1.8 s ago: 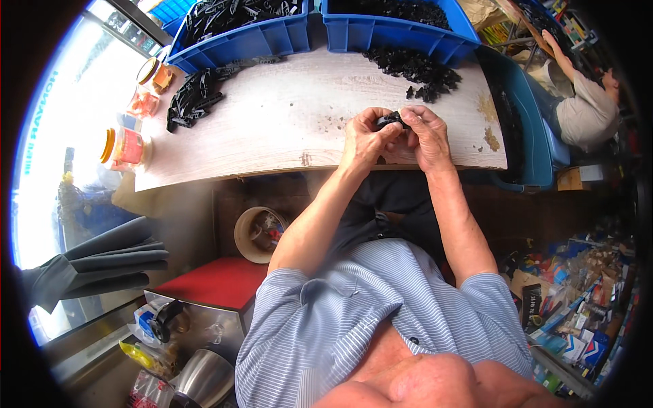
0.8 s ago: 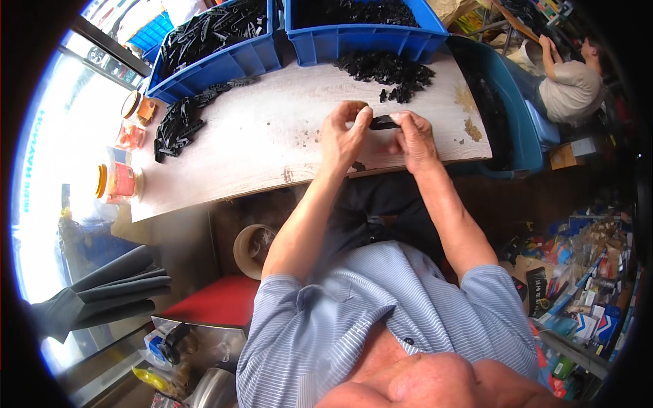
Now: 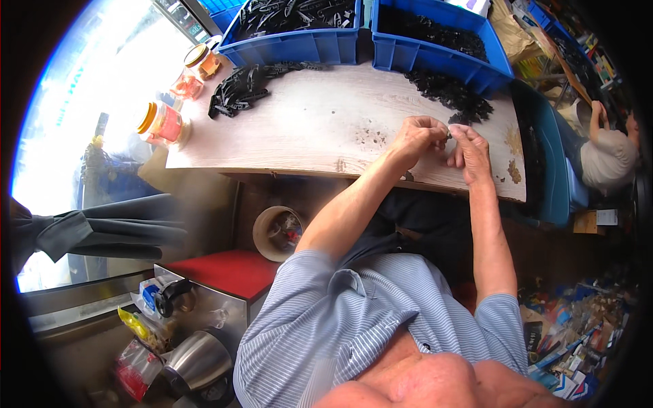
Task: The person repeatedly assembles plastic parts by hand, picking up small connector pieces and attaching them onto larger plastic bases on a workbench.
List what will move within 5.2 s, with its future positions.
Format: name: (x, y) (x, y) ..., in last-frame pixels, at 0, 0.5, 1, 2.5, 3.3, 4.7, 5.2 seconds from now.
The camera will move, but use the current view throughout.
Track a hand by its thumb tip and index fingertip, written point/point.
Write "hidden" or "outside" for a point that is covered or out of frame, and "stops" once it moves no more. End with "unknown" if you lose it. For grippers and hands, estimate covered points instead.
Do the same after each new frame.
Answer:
long black plastic base: (316, 67) (316, 67) hidden (400, 126) (426, 138) hidden hidden
left hand: (444, 135)/(444, 136) (436, 130)/(437, 132) (347, 84)/(343, 66) (399, 133)/(397, 123) (420, 131)/(421, 133) (451, 130)/(451, 132) (443, 132)/(442, 134)
right hand: (453, 128)/(449, 128) (452, 129)/(447, 130) (449, 133)/(449, 134) (453, 128)/(450, 127) (435, 130)/(434, 135) (459, 127)/(456, 129) (452, 131)/(449, 131)

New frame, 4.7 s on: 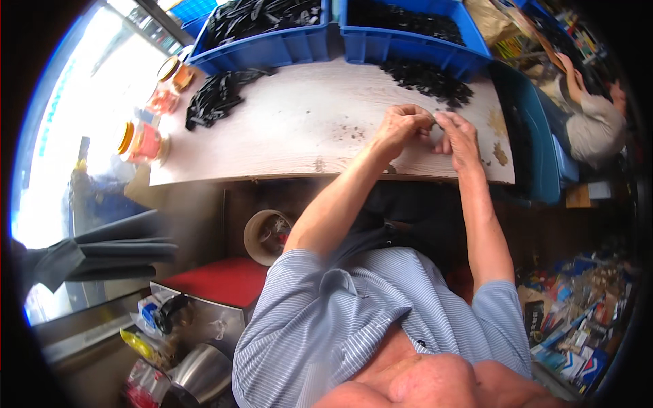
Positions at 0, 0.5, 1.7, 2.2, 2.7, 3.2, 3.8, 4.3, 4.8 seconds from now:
small black connector: hidden (427, 123) (417, 126) (417, 127) (400, 131) (391, 131) (388, 136) (394, 132) (395, 132)
long black plastic base: hidden hidden hidden (295, 100) (281, 113) (281, 113) (281, 113) (300, 114) (319, 107)
left hand: (430, 119)/(430, 121) (422, 122)/(421, 124) (267, 113)/(262, 100) (297, 110)/(292, 96) (378, 123)/(380, 126) (383, 131)/(385, 133) (327, 109)/(309, 101) (321, 118)/(309, 113) (331, 111)/(321, 106)
right hand: (438, 115)/(435, 117) (431, 120)/(429, 119) (425, 120)/(426, 126) (424, 122)/(426, 128) (409, 126)/(409, 129) (396, 136)/(397, 129) (400, 134)/(402, 134) (402, 130)/(403, 131) (403, 129)/(404, 131)

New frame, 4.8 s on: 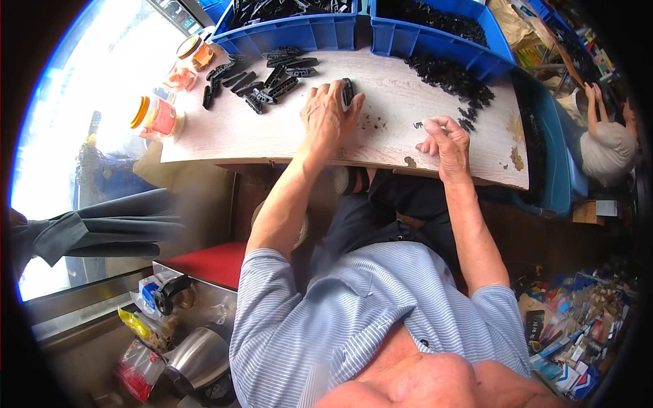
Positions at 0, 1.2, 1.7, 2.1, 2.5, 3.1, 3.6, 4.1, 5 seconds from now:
long black plastic base: (347, 92) (430, 126) (430, 130) (432, 133) (521, 125) hidden hidden hidden hidden
small black connector: hidden hidden hidden hidden hidden (463, 118) (460, 123) (443, 128) (446, 124)
long black plastic base: hidden (284, 87) (284, 87) (284, 87) (284, 87) (284, 87) (284, 87) (284, 87) (301, 87)
left hand: (355, 99)/(345, 93) (423, 126)/(422, 125) (415, 122)/(416, 124) (418, 125)/(420, 126) (458, 125)/(460, 116) (455, 122)/(453, 119) (458, 118)/(458, 121) (415, 120)/(412, 112) (303, 90)/(292, 90)
right hand: (427, 123)/(427, 126) (434, 123)/(432, 123) (428, 123)/(431, 139) (430, 129)/(438, 143) (529, 127)/(521, 138) (473, 123)/(473, 125) (464, 117)/(461, 120) (452, 124)/(450, 127) (454, 122)/(453, 125)

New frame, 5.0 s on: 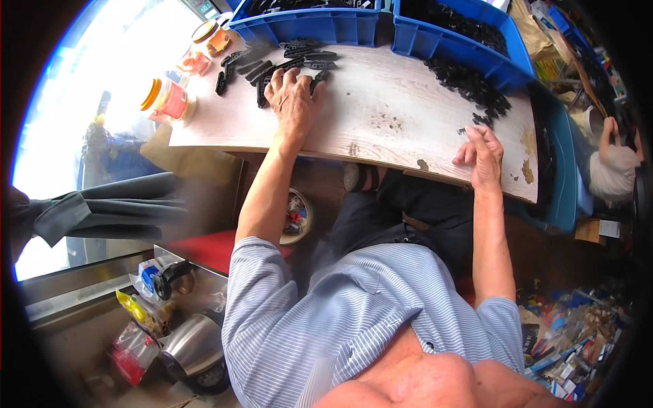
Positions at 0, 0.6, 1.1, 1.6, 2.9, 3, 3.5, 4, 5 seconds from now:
long black plastic base: (318, 80) (368, 104) (396, 121) (416, 129) (453, 139) (451, 139) (455, 146) (561, 135) hidden
left hand: (320, 83)/(308, 82) (366, 109)/(358, 100) (393, 126)/(386, 120) (414, 130)/(408, 119) (446, 129)/(445, 131) (442, 128)/(441, 129) (444, 134)/(445, 133) (475, 126)/(473, 123) (466, 131)/(466, 135)
right hand: (470, 129)/(468, 132) (470, 125)/(469, 128) (471, 128)/(470, 132) (477, 126)/(473, 129) (456, 131)/(454, 131) (455, 129)/(454, 134) (456, 133)/(454, 148) (561, 139)/(549, 142) (477, 132)/(474, 138)

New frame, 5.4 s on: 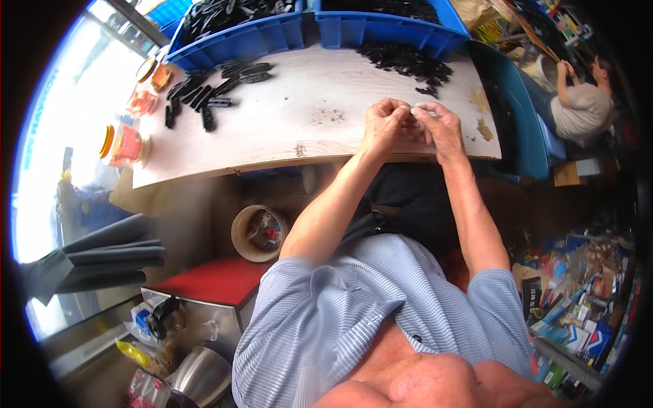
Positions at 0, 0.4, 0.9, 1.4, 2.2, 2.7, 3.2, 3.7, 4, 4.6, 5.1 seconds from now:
long black plastic base: (256, 78) (269, 80) (287, 84) (286, 85) (396, 117) (399, 120) (398, 119) (398, 118) (398, 119) (396, 120) (448, 108)
long black plastic base: (257, 68) (264, 66) (291, 62) stops
left hand: (406, 108)/(408, 111) (278, 82)/(273, 68) (292, 92)/(284, 71) (287, 95)/(278, 90) (398, 122)/(401, 114) (393, 110)/(394, 112) (392, 110)/(392, 114) (386, 108)/(391, 110) (390, 109)/(393, 113) (388, 113)/(387, 113) (420, 90)/(414, 82)
right hand: (416, 112)/(416, 109) (426, 111)/(426, 111) (426, 109)/(427, 112) (428, 110)/(429, 110) (413, 110)/(411, 109) (409, 112)/(407, 112) (409, 112)/(409, 113) (410, 111)/(409, 110) (408, 113)/(406, 111) (400, 113)/(410, 130) (463, 104)/(457, 114)

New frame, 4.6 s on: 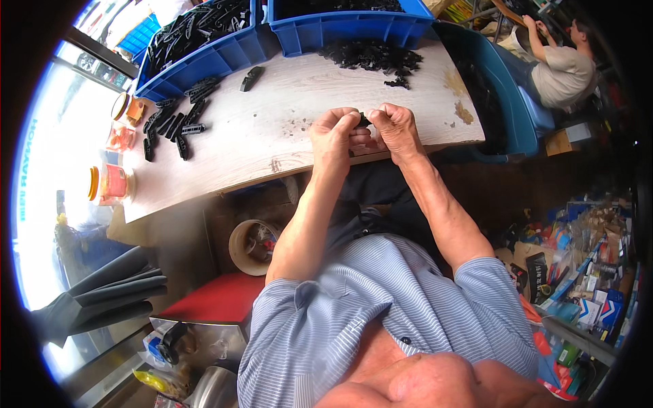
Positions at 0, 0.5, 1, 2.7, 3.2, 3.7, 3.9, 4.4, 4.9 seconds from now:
long black plastic base: (362, 120) (416, 97) hidden hidden hidden hidden hidden hidden hidden
long black plastic base: (251, 79) (251, 79) (251, 79) (354, 108) (367, 114) (359, 116) (365, 115) (437, 75) hidden
small black connector: hidden hidden (381, 87) (369, 96) (366, 106) hidden hidden hidden hidden
left hand: (355, 113)/(355, 113) (386, 83)/(379, 76) (378, 89)/(379, 91) (353, 113)/(349, 103) (360, 110)/(362, 108) (352, 109)/(353, 110) (358, 108)/(359, 109) (211, 108)/(202, 101) (220, 110)/(216, 92)
right hand: (367, 111)/(381, 127) (433, 90)/(429, 101) (428, 87)/(426, 91) (383, 95)/(381, 95) (374, 105)/(374, 104) (365, 108)/(373, 123) (373, 106)/(382, 121) (450, 74)/(442, 84) (411, 81)/(419, 87)

